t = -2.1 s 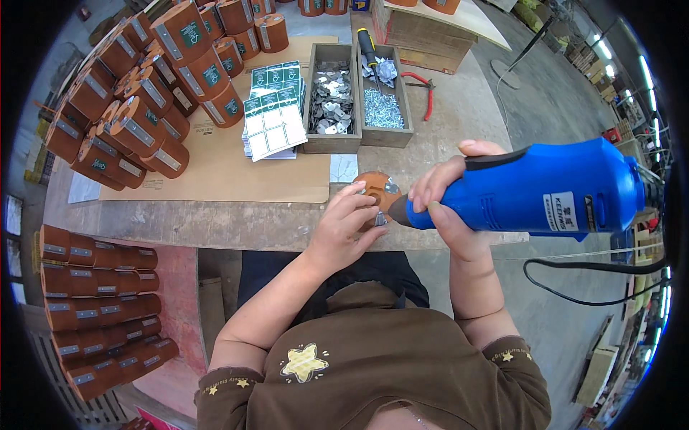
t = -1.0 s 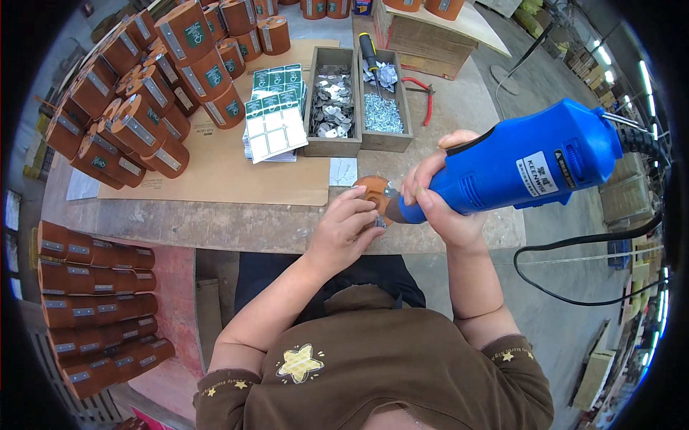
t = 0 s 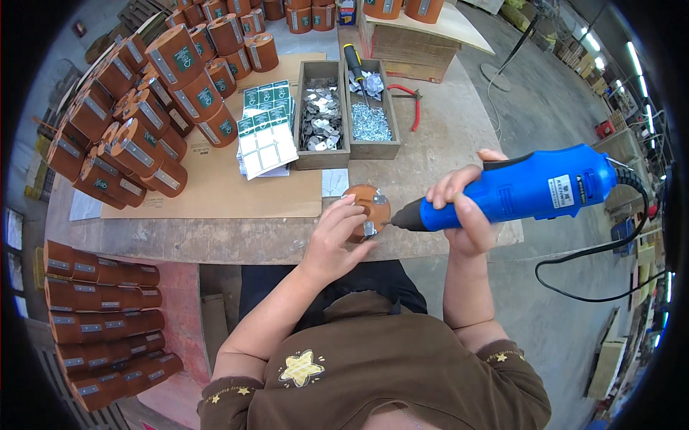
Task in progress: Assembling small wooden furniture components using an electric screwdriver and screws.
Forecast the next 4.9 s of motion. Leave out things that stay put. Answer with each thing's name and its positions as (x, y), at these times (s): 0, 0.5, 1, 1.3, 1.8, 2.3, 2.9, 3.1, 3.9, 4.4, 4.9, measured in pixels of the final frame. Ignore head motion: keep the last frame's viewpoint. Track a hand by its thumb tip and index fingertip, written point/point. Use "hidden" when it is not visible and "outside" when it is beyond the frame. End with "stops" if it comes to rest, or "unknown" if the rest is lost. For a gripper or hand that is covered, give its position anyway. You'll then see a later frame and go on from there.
blue electric screwdriver: (511, 191) (479, 153) (428, 155) (421, 150) stops
yellow and black manual screwdriver: (356, 70) (356, 70) (356, 70) (356, 70) (356, 70) (356, 52) (416, 97) (426, 89) (489, 118) (437, 199) (432, 201)
left hand: (369, 238)/(365, 219) (370, 236)/(367, 221) (371, 237)/(368, 225) (373, 240)/(369, 225) (372, 242)/(371, 227) (372, 244)/(371, 228) (370, 222)/(365, 203) (377, 137)/(370, 114) (360, 146)/(359, 133) (372, 239)/(369, 217) (372, 238)/(369, 219)
right hand: (466, 201)/(488, 143) (461, 149)/(466, 143) (419, 168)/(439, 162) (422, 165)/(441, 163) (366, 60)/(376, 55) (354, 52)/(361, 38) (416, 92)/(432, 76) (426, 87)/(445, 70) (525, 112)/(521, 98) (451, 173)/(465, 167) (431, 192)/(451, 179)

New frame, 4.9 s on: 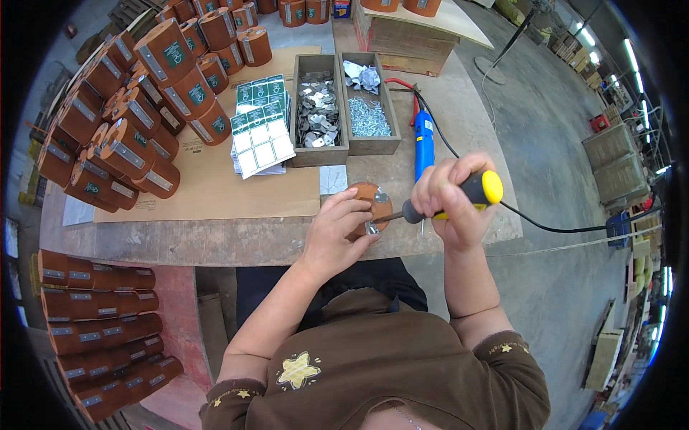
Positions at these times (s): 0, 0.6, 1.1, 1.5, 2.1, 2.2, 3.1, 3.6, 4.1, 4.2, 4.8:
blue electric screwdriver: (424, 150) (424, 150) (424, 150) (424, 150) (424, 150) (424, 150) (424, 150) (424, 150) (419, 163) (421, 159) (443, 178)
yellow and black manual screwdriver: (439, 201) (414, 197) (420, 190) (417, 177) (453, 168) (465, 158) (333, 62) (333, 60) (350, 60) stops
brown wooden cylinder with metal strips: (366, 207) (366, 207) (366, 207) (368, 208) (367, 206) (366, 207) (364, 212) (361, 209) (369, 214) (370, 210) (284, 224)
left hand: (373, 237)/(369, 217) (372, 237)/(368, 218) (372, 236)/(369, 217) (371, 236)/(369, 218) (371, 237)/(369, 217) (372, 237)/(369, 217) (328, 245)/(310, 213) (371, 242)/(340, 191) (380, 233)/(348, 195) (380, 231)/(348, 195) (305, 250)/(259, 213)
right hand: (439, 193)/(459, 179) (394, 191)/(429, 156) (410, 183)/(423, 159) (431, 189)/(427, 158) (490, 149)/(490, 132) (510, 128)/(512, 115) (312, 64)/(327, 49) (331, 75)/(343, 51) (426, 150)/(435, 133) (424, 153)/(437, 134) (443, 159)/(436, 157)

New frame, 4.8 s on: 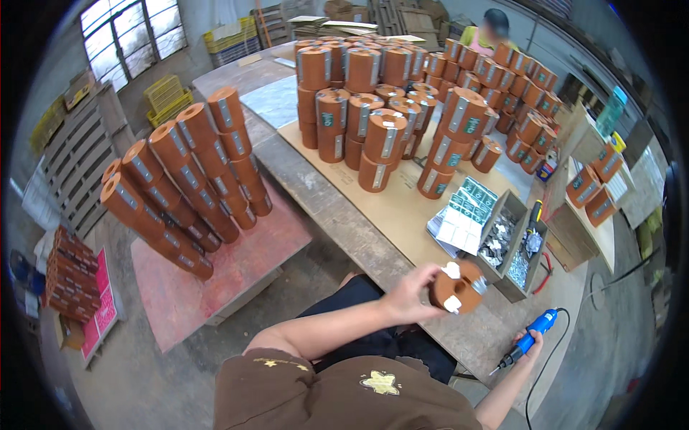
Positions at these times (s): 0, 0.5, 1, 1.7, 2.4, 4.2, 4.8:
blue electric screwdriver: (529, 339) (534, 333) (544, 325) (545, 321) (543, 322) (549, 334) (549, 328)
brown wooden cylinder with metal strips: (458, 287) (367, 102) (492, 82) (506, 128) (505, 130) (502, 135) (502, 135)
brown wooden cylinder with metal strips: (464, 114) (464, 114) (464, 114) (464, 114) (464, 114) (475, 319) (479, 321)
left hand: (444, 311)/(444, 267) (371, 129)/(346, 97) (486, 98)/(466, 73) (508, 139)/(493, 119) (509, 145)/(489, 123) (466, 343)/(475, 298) (474, 266)/(477, 245)
right hand: (531, 330)/(527, 326) (528, 336)/(527, 327) (526, 339)/(526, 330) (523, 344)/(524, 332) (522, 344)/(523, 332) (529, 334)/(527, 326) (528, 336)/(526, 326)

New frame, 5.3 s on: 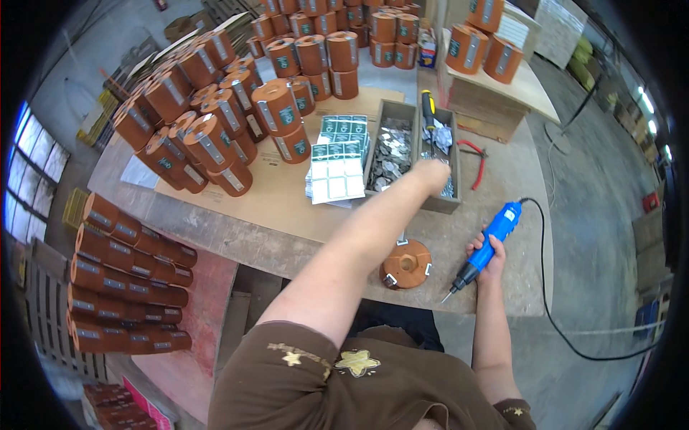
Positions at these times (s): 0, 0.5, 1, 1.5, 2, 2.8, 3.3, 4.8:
blue electric screwdriver: (488, 245) (490, 245) (492, 243) (524, 253) (539, 300) (529, 304) (529, 315) (560, 332)
small silver screw: hidden hidden hidden hidden (404, 291) (401, 290) (403, 298) (443, 303)
left hand: (434, 180)/(439, 178) (443, 182)/(443, 181) (455, 167)/(448, 167) (379, 266)/(381, 256) (399, 288)/(400, 281) (398, 294)/(398, 285) (399, 301)/(397, 294) (380, 174)/(384, 165)
right hand: (490, 236)/(483, 225) (495, 234)/(487, 223) (496, 233)/(490, 221) (541, 251)/(535, 214) (562, 307)/(583, 243) (540, 313)/(570, 252) (526, 339)/(575, 264) (566, 352)/(605, 294)

